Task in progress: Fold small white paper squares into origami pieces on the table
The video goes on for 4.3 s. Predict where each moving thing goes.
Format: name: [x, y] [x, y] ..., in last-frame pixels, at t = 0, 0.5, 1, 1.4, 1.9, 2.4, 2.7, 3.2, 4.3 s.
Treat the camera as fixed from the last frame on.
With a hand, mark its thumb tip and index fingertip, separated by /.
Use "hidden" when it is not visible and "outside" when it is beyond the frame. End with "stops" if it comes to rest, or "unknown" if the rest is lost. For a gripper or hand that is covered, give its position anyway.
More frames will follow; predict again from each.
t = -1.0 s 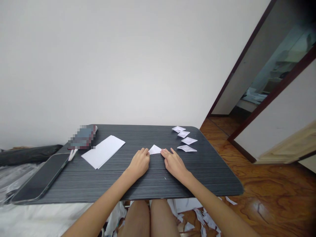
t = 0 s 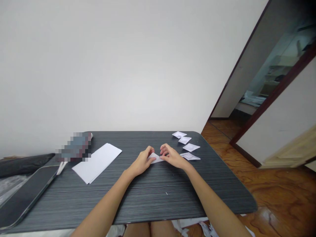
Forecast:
white folded paper boat: [156, 158] [158, 148] [160, 152] [158, 147] [159, 152] [159, 149] [159, 145] [156, 142] [156, 147]
left hand: [155, 158]/[154, 155] [154, 154]/[154, 154] [153, 158]/[159, 158] [149, 147]/[147, 136] [150, 147]/[153, 146] [149, 148]/[151, 145] [149, 149]/[152, 145] [148, 146]/[147, 144] [151, 151]/[150, 146]
right hand: [161, 157]/[161, 151] [164, 147]/[165, 145] [165, 150]/[165, 148] [166, 150]/[167, 147] [165, 152]/[166, 149] [168, 148]/[166, 145] [169, 146]/[167, 143] [166, 144]/[168, 145] [164, 150]/[164, 147]

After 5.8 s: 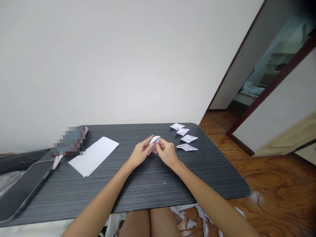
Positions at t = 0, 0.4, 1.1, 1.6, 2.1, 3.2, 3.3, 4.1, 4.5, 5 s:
white folded paper boat: [155, 140] [156, 143] [153, 144] [153, 142] [154, 143] [157, 147] [157, 148] [154, 150] stops
left hand: [154, 145]/[156, 137] [153, 147]/[157, 139] [147, 141]/[151, 139] [154, 146]/[150, 136] [155, 146]/[156, 148] [155, 149]/[157, 139] [155, 154]/[160, 147] [153, 151]/[155, 152] [150, 150]/[151, 152] [149, 150]/[150, 152]
right hand: [156, 143]/[152, 140] [154, 145]/[153, 141] [156, 146]/[150, 138] [154, 145]/[154, 133] [156, 142]/[155, 143] [156, 140]/[155, 148] [156, 142]/[156, 149] [158, 151]/[156, 152] [159, 149]/[158, 152] [160, 149]/[160, 151]

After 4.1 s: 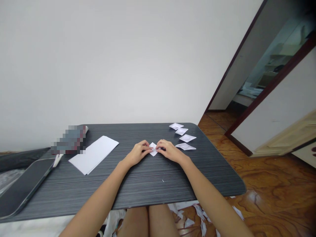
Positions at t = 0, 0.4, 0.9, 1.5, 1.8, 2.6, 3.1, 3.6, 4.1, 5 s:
left hand: [152, 150]/[155, 151] [150, 149]/[150, 151] [148, 149]/[150, 151] [147, 147]/[148, 150] [148, 147]/[148, 150] [147, 147]/[147, 149] [148, 147]/[147, 149] [150, 149]/[154, 151] [149, 153]/[156, 150] [149, 151]/[153, 144]
right hand: [158, 150]/[156, 151] [159, 148]/[158, 151] [159, 148]/[159, 150] [158, 147]/[160, 150] [162, 148]/[162, 151] [156, 147]/[158, 149] [156, 149]/[158, 148] [157, 148]/[160, 141] [160, 149]/[157, 149] [161, 154]/[156, 148]

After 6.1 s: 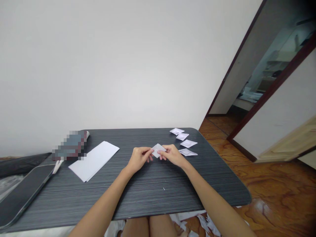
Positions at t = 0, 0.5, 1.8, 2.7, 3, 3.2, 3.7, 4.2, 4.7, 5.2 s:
left hand: [154, 150]/[155, 156] [153, 151]/[155, 149] [153, 156]/[155, 160] [155, 153]/[156, 161] [157, 155]/[157, 151] [157, 155]/[156, 146] [153, 154]/[155, 146] [155, 152]/[152, 148] [159, 157]/[156, 147] [155, 154]/[157, 160]
right hand: [158, 152]/[157, 156] [162, 152]/[156, 149] [159, 153]/[157, 153] [158, 153]/[158, 150] [156, 152]/[156, 141] [156, 152]/[155, 141] [158, 151]/[152, 144] [155, 153]/[153, 143] [157, 150]/[157, 153] [156, 154]/[155, 160]

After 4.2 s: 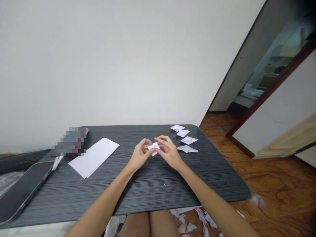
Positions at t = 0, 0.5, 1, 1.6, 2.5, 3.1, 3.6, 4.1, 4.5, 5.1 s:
left hand: [155, 149]/[152, 145] [159, 153]/[156, 144] [156, 151]/[158, 157] [154, 150]/[157, 148] [153, 151]/[155, 146] [151, 150]/[152, 150] [154, 155]/[156, 154] [154, 152]/[154, 144] [155, 153]/[155, 147] [156, 157]/[158, 150]
right hand: [156, 149]/[154, 140] [157, 147]/[157, 150] [156, 151]/[156, 156] [157, 150]/[154, 151] [164, 145]/[159, 145] [165, 152]/[159, 149] [162, 154]/[159, 156] [162, 150]/[160, 151] [160, 153]/[159, 152] [160, 156]/[155, 154]

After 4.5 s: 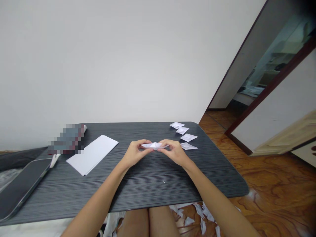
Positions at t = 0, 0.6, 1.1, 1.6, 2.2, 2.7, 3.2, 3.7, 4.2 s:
white folded paper boat: [155, 145] [153, 149] [154, 146] [155, 150] [155, 148] [167, 152] [180, 159] [191, 150] [198, 148]
left hand: [154, 150]/[154, 145] [155, 154]/[157, 147] [154, 149]/[157, 148] [154, 148]/[155, 153] [150, 147]/[148, 157] [164, 157]/[165, 166] [183, 170]/[186, 159] [108, 154]/[101, 142] [101, 159]/[97, 153]
right hand: [159, 150]/[158, 149] [159, 153]/[154, 151] [159, 148]/[158, 141] [159, 147]/[157, 153] [166, 146]/[165, 153] [189, 162]/[181, 153] [207, 171]/[195, 166] [212, 158]/[202, 155] [182, 155]/[177, 149]

